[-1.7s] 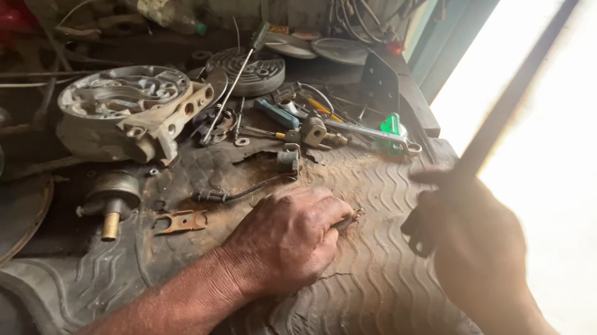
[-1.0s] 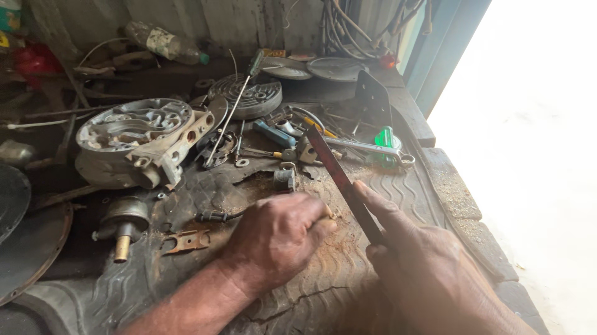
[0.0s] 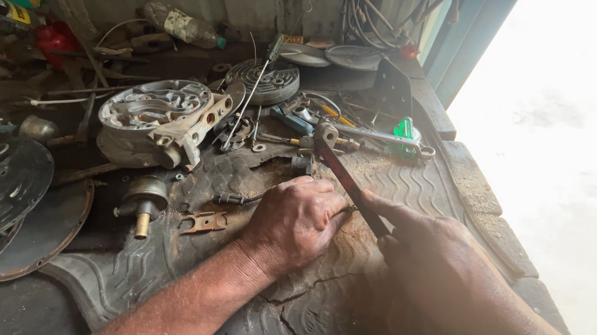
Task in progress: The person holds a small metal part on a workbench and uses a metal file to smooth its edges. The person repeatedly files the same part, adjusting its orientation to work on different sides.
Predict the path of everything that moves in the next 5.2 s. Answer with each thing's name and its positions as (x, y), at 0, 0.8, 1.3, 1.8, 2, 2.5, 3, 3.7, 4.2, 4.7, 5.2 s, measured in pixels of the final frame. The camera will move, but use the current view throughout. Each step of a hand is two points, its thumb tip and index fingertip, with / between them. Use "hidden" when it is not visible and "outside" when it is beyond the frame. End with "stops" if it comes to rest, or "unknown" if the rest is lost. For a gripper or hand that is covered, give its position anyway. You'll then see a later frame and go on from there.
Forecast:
long flat metal file blade: (355, 195) (360, 197) (353, 196) (379, 198) (371, 189) (344, 189) (351, 185) (350, 190) (351, 191) (345, 193) (411, 129)
small metal lever with cross pin: (346, 209) (349, 213) (346, 209) (342, 210) (344, 209) (337, 203) (346, 208) (346, 213) (342, 205) (338, 209) (303, 186)
left hand: (349, 216)/(346, 209) (351, 218)/(348, 209) (349, 213)/(339, 212) (343, 214)/(336, 213) (339, 218)/(328, 216) (344, 208)/(344, 201) (345, 216)/(331, 215) (348, 219)/(342, 213) (341, 209)/(324, 214) (342, 210)/(332, 211) (316, 185)/(321, 180)
right hand: (389, 243)/(373, 202) (388, 248)/(374, 203) (384, 250)/(367, 205) (410, 241)/(396, 201) (405, 242)/(393, 203) (385, 244)/(369, 210) (380, 235)/(369, 193) (379, 234)/(365, 194) (378, 237)/(365, 195) (365, 244)/(348, 197) (418, 201)/(422, 174)

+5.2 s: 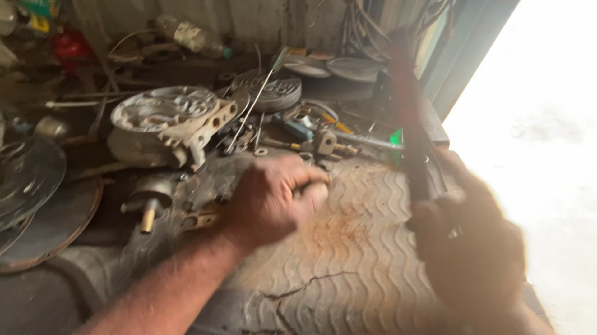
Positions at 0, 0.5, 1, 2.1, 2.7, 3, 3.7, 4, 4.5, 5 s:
long flat metal file blade: (411, 135) (441, 134) (449, 128) (425, 131) (494, 159) (492, 223) (480, 223) (470, 226) (470, 242) (485, 197)
small metal lever with cross pin: (308, 186) (298, 168) (327, 190) (350, 236) (350, 246) stops
left hand: (320, 186)/(326, 181) (312, 167)/(312, 166) (336, 196)/(340, 191) (338, 242)/(324, 233) (339, 241)/(337, 238) (336, 240)/(333, 242) (342, 243)/(322, 242) (343, 243)/(332, 245) (344, 242)/(330, 244) (345, 248)/(336, 240)
right hand: (417, 204)/(422, 178) (443, 202)/(453, 188) (449, 201)/(449, 211) (431, 201)/(430, 207) (459, 202)/(469, 184) (418, 228)/(419, 221) (416, 228)/(416, 228) (402, 233)/(399, 229) (393, 238)/(390, 230) (417, 210)/(417, 195)

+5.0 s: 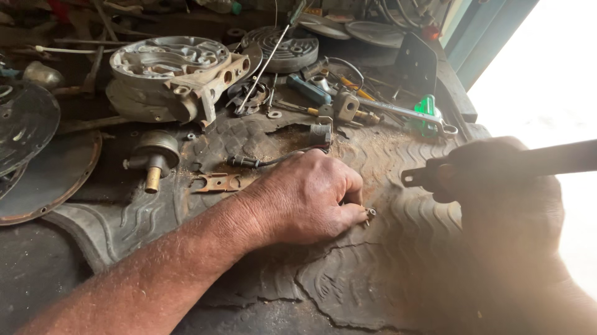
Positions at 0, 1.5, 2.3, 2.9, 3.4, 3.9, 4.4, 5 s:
long flat metal file blade: (518, 165) (508, 186) (521, 191) (512, 202) (497, 199) (500, 220) (505, 219) (514, 218)
left hand: (361, 216)/(349, 209) (349, 217)/(353, 195) (349, 219)/(348, 204) (346, 220)/(347, 204) (349, 219)/(349, 202) (345, 218)/(348, 206) (347, 220)/(346, 207) (350, 227)/(347, 211)
right hand: (438, 180)/(440, 163) (418, 199)/(430, 194) (404, 207)/(411, 202) (414, 198)/(416, 191) (417, 206)/(419, 193) (395, 236)/(391, 219) (412, 204)/(406, 199) (413, 207)/(411, 201)

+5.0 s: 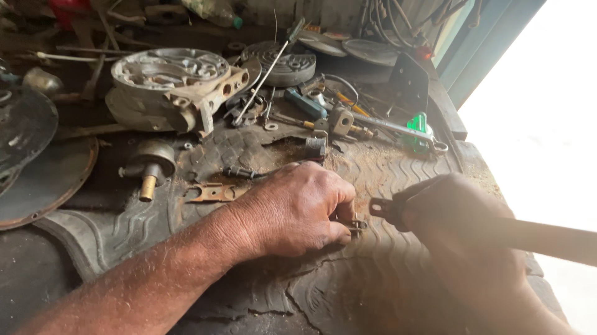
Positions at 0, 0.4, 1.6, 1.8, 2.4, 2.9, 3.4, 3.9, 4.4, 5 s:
long flat metal file blade: (499, 233) (492, 227) (493, 218) (481, 226) (483, 225) (487, 235) (483, 228) (479, 236) stops
right hand: (404, 220)/(402, 215) (405, 224)/(400, 215) (413, 220)/(402, 213) (409, 230)/(399, 218) (378, 240)/(399, 213) (410, 222)/(404, 214) (394, 236)/(392, 222) (401, 226)/(401, 219) (364, 238)/(383, 213) (403, 224)/(403, 219)

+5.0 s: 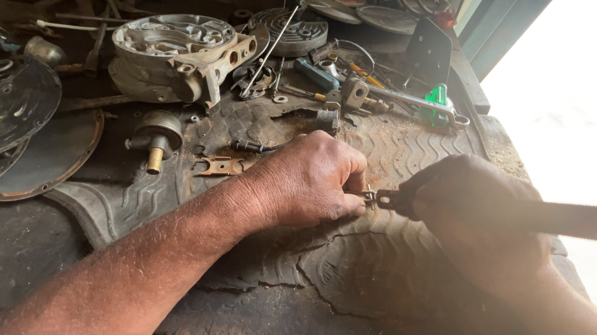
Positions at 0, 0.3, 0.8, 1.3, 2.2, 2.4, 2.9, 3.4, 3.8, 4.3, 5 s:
long flat metal file blade: (504, 213) (512, 210) (530, 218) (533, 212) (530, 228) (523, 238) (527, 247) (525, 255) (532, 222) (532, 227) (523, 247)
left hand: (356, 206)/(350, 193) (356, 204)/(349, 192) (349, 213)/(343, 193) (363, 219)/(346, 199) (363, 214)/(351, 198) (362, 214)/(349, 199) (366, 213)/(352, 198) (364, 208)/(352, 197) (363, 210)/(348, 198) stops
right hand: (422, 198)/(422, 193) (416, 195)/(413, 192) (430, 199)/(429, 200) (436, 183)/(439, 189) (425, 197)/(429, 202) (423, 208)/(425, 211) (417, 205)/(419, 208) (410, 210)/(413, 213) (424, 192)/(425, 196) (426, 191)/(427, 197) (422, 213)/(424, 221)

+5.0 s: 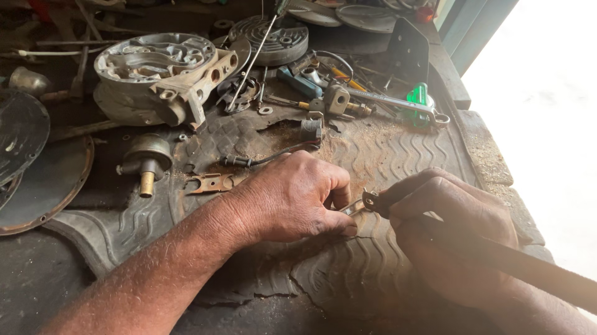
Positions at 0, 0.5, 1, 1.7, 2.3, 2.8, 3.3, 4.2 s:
long flat metal file blade: (494, 255) (494, 253) (492, 250) (496, 249) (505, 255) (492, 274) (493, 288) (500, 247)
small metal lever with cross pin: (352, 208) (353, 209) (351, 208) (353, 209) (357, 205) (359, 208) (355, 203) (359, 199)
left hand: (347, 226)/(337, 209) (346, 227)/(335, 208) (347, 228)/(337, 209) (346, 229)/(339, 210) (346, 226)/(338, 212) (348, 224)/(338, 210) (345, 224)/(337, 208) (349, 203)/(342, 194)
right hand: (399, 224)/(401, 232) (400, 222)/(398, 226) (401, 218)/(398, 217) (404, 214)/(403, 217) (396, 213)/(398, 216) (391, 225)/(394, 231) (404, 216)/(401, 215) (394, 199)/(397, 194)

